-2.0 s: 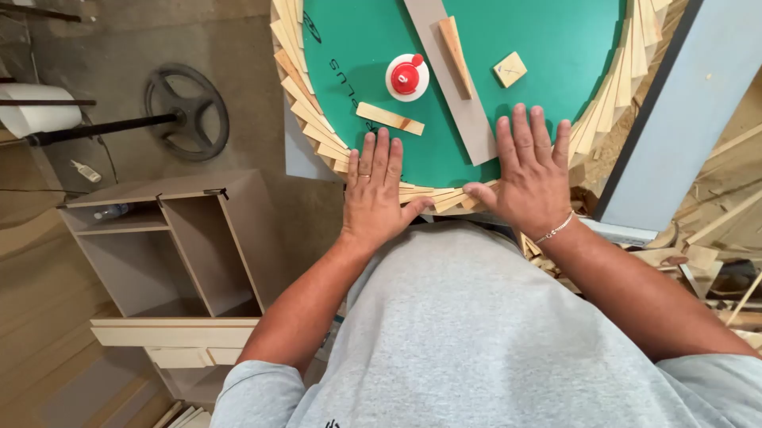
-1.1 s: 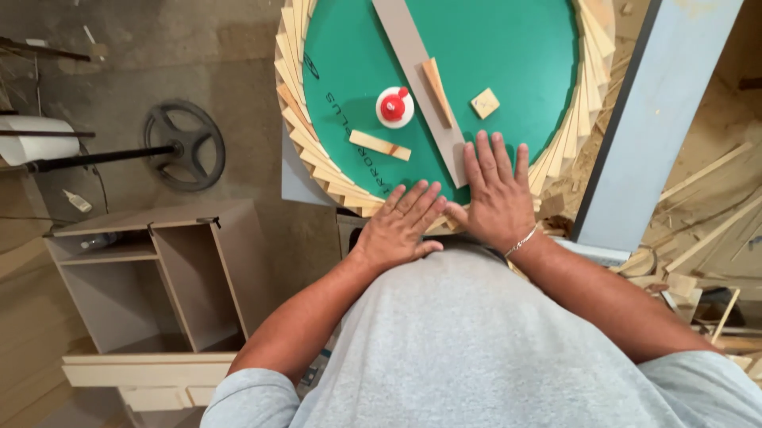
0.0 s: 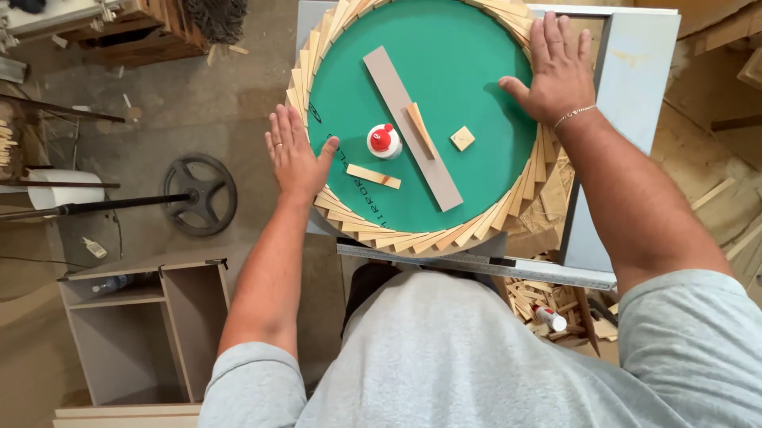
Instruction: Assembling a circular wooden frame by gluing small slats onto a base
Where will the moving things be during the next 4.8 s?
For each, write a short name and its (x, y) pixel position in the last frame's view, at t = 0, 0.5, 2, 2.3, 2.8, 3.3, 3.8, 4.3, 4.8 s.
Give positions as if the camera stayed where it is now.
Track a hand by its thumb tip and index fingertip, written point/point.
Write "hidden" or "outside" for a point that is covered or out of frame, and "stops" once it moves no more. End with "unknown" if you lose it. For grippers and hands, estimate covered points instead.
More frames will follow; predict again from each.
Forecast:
left hand: (334, 137)/(289, 107) (328, 132)/(282, 105) (280, 118)/(269, 112) (346, 222)/(342, 210) (383, 262)/(389, 240) (377, 273)/(387, 242) (374, 270)/(381, 237) stops

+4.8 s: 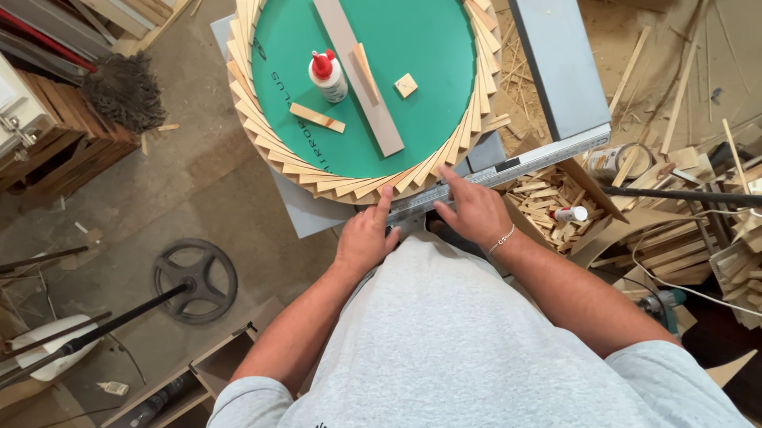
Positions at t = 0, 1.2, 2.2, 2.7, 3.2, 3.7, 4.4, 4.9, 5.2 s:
right hand: (438, 206)/(441, 166) (498, 103)/(489, 88) (499, 17)/(485, 2) outside outside outside outside outside outside

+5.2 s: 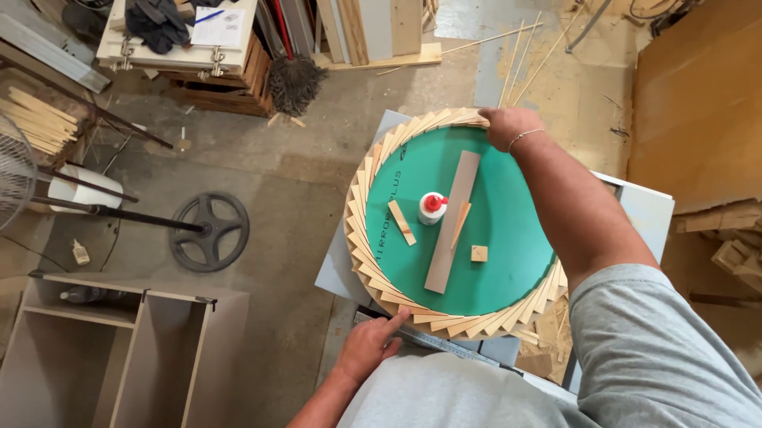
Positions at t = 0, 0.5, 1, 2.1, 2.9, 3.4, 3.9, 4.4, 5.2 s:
left hand: (393, 342)/(408, 309) (393, 342)/(408, 311) (394, 343)/(408, 311) (394, 343)/(407, 311) (390, 345)/(408, 313) (382, 348)/(404, 314) (379, 352)/(402, 311) stops
right hand: (498, 127)/(483, 115) (472, 122)/(450, 114) (445, 123)/(422, 120) (411, 138)/(386, 139) (385, 214)/(373, 186) (362, 193)/(361, 167) (356, 197)/(351, 185) (354, 221)/(343, 213) (365, 256)/(354, 257)

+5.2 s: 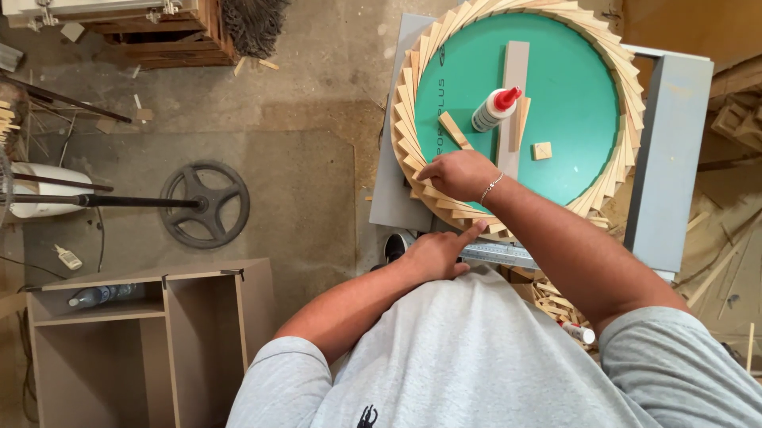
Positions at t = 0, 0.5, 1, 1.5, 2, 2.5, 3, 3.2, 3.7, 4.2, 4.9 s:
left hand: (467, 270)/(483, 223) (467, 270)/(483, 223) (470, 272)/(479, 232) (477, 269)/(469, 243) (472, 263)/(487, 223) (448, 239)/(460, 214) (442, 180)/(420, 141) (442, 155)/(418, 114) (439, 120)/(421, 79) (421, 76)/(423, 56) (425, 46)/(440, 30)
right hand: (434, 177)/(419, 181) (450, 196)/(432, 201) (474, 214)/(458, 218) (483, 258)/(473, 229) (499, 265)/(498, 227) (553, 250)/(551, 221) (587, 200)/(620, 176) (586, 190)/(623, 168) (587, 178)/(621, 156) (641, 123)/(639, 113) (637, 116)/(638, 105)

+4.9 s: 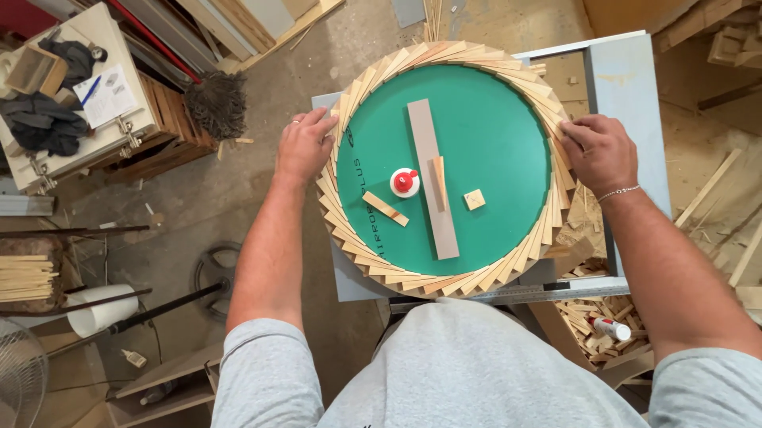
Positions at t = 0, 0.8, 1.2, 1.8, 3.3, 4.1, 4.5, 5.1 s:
left hand: (328, 138)/(337, 118) (343, 118)/(342, 104) (352, 97)/(353, 78) (358, 90)/(363, 82) (366, 80)/(363, 85) (378, 63)/(391, 58) stops
right hand: (564, 137)/(561, 126) (562, 127)/(569, 121) (552, 103)/(550, 86) (552, 93)/(546, 85) (543, 85)/(543, 83) (523, 65)/(520, 62) (524, 64)/(524, 76) (522, 61)/(515, 66)

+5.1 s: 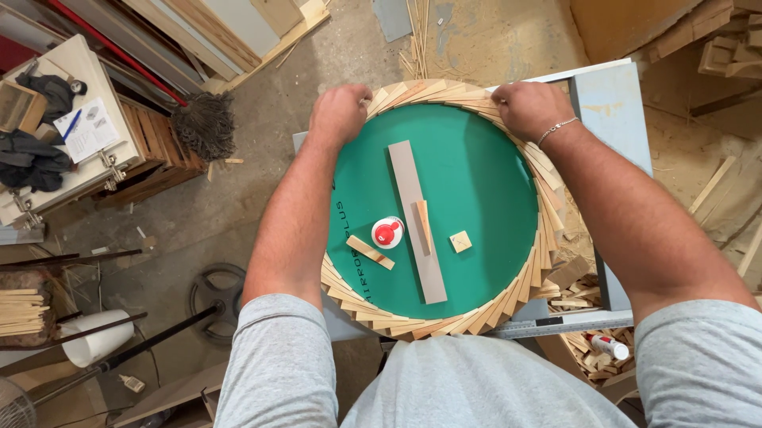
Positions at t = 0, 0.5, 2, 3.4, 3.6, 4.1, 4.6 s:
round green mirror base with wooden slat rim: (431, 210) (431, 210) (431, 210) (422, 213) (420, 218) stops
left hand: (356, 107)/(369, 101) (385, 94)/(396, 80) (287, 265)/(287, 255) (345, 291)/(320, 276) (345, 298)/(312, 279) (366, 324)/(340, 296) (346, 289)/(322, 255)
right hand: (502, 101)/(496, 104) (468, 91)/(468, 88) (460, 140)/(472, 94) (538, 234)/(560, 216) stops

